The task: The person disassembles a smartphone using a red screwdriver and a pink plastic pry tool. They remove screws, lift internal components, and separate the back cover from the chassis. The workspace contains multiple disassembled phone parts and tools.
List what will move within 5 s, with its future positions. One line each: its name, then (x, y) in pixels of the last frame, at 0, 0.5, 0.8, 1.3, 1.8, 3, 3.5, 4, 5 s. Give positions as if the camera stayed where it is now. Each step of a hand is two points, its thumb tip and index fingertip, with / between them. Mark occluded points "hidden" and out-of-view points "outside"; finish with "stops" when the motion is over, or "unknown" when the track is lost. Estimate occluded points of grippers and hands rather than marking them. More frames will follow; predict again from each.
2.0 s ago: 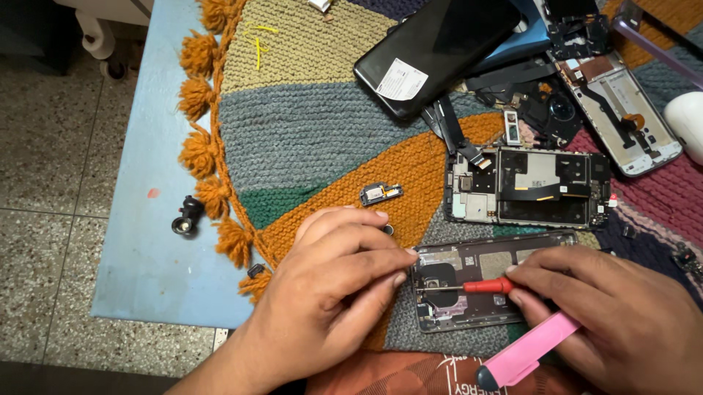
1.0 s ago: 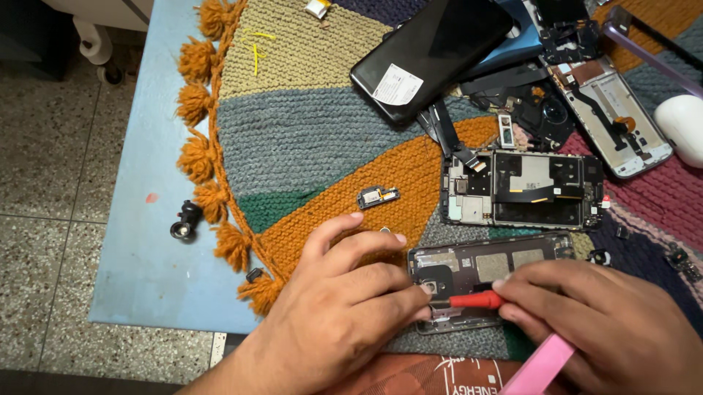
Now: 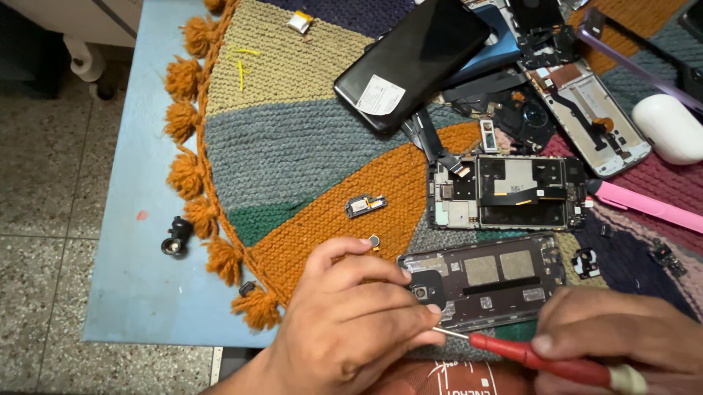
red screwdriver: (533, 357) (564, 343) (547, 358) (529, 369) (528, 366) (556, 370) (549, 366) (551, 368) (500, 345)
left hand: (438, 344)/(430, 318) (440, 338)/(420, 318) (446, 353)/(416, 325) (445, 359)/(417, 331) (448, 359)/(418, 332) (417, 373)/(429, 344) (421, 378)/(433, 346) (421, 375)/(433, 344) (416, 359)/(431, 338)
right hand: (558, 388)/(526, 334) (608, 363)/(603, 333) (585, 364)/(570, 345) (563, 377)/(546, 354) (561, 383)/(537, 349) (612, 354)/(576, 350) (581, 345)/(553, 341) (579, 344)/(552, 347) (562, 393)/(528, 369)

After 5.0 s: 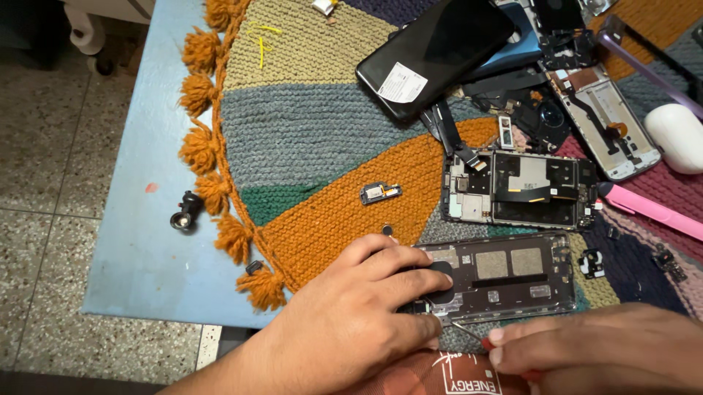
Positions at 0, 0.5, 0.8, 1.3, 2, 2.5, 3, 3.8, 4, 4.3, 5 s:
red screwdriver: (491, 345) (497, 347) (506, 337) (485, 333) (486, 335) (465, 326) (459, 322) (478, 343) (458, 326) (464, 329) (477, 334)
right hand: (550, 393)/(517, 369) outside/(523, 363) (545, 377)/(545, 356) (549, 382)/(506, 353) (528, 392)/(493, 354) outside/(489, 357) (515, 388)/(489, 351) (516, 389)/(489, 359) (505, 386)/(470, 356) outside/(485, 367) (511, 383)/(488, 348)

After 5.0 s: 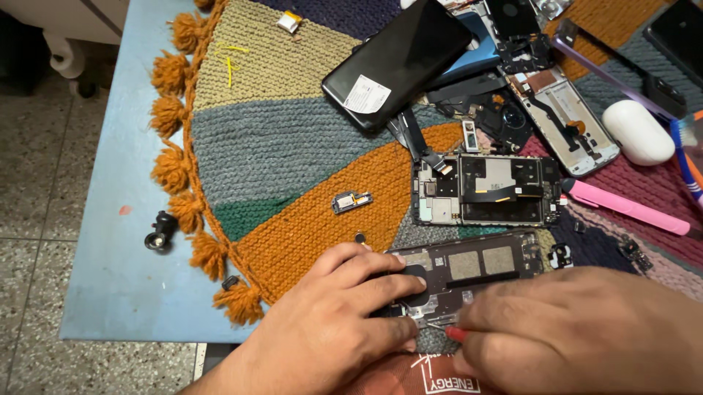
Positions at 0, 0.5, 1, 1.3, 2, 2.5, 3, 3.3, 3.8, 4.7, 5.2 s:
red screwdriver: (460, 335) (522, 308) (529, 297) (532, 296) (508, 340) (507, 342) (507, 340) (506, 340) (509, 346) (436, 332) (421, 324)
left hand: (396, 352)/(409, 331) (390, 348)/(401, 332) (393, 356)/(397, 332) (399, 353)/(396, 329) (412, 358)/(409, 333) (409, 356)/(410, 338) (410, 359)/(413, 330) (406, 356)/(431, 286) (409, 348)/(437, 254) (410, 343)/(418, 223) (408, 339)/(415, 222)
right hand: (495, 381)/(472, 347) (532, 326)/(539, 291) (538, 310)/(553, 273) (538, 310)/(557, 277) (546, 351)/(523, 328) (553, 353)/(533, 338) (558, 347)/(524, 333) (532, 350)/(523, 325) (516, 360)/(497, 339) (476, 364)/(461, 327) (463, 379)/(449, 348)

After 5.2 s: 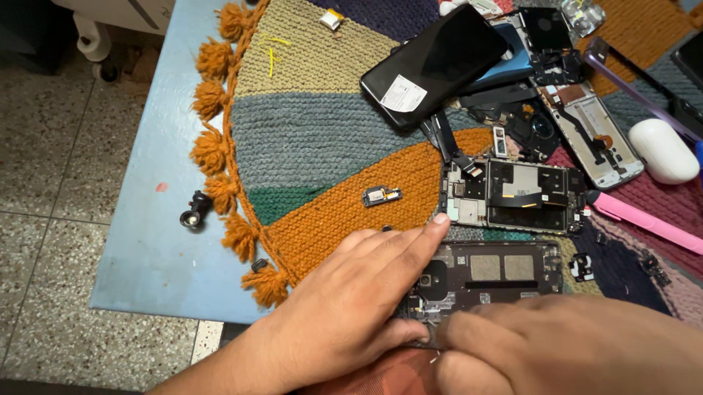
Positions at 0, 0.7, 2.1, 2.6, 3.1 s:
red screwdriver: (433, 325) hidden (452, 333) (440, 329) (559, 311)
left hand: (420, 338)/(439, 222) (421, 341)/(439, 222) (415, 345)/(448, 233) stops
right hand: (473, 381)/(459, 350) (488, 375)/(465, 337) (493, 386)/(464, 343) (503, 394)/(459, 361) (570, 325)/(562, 295)

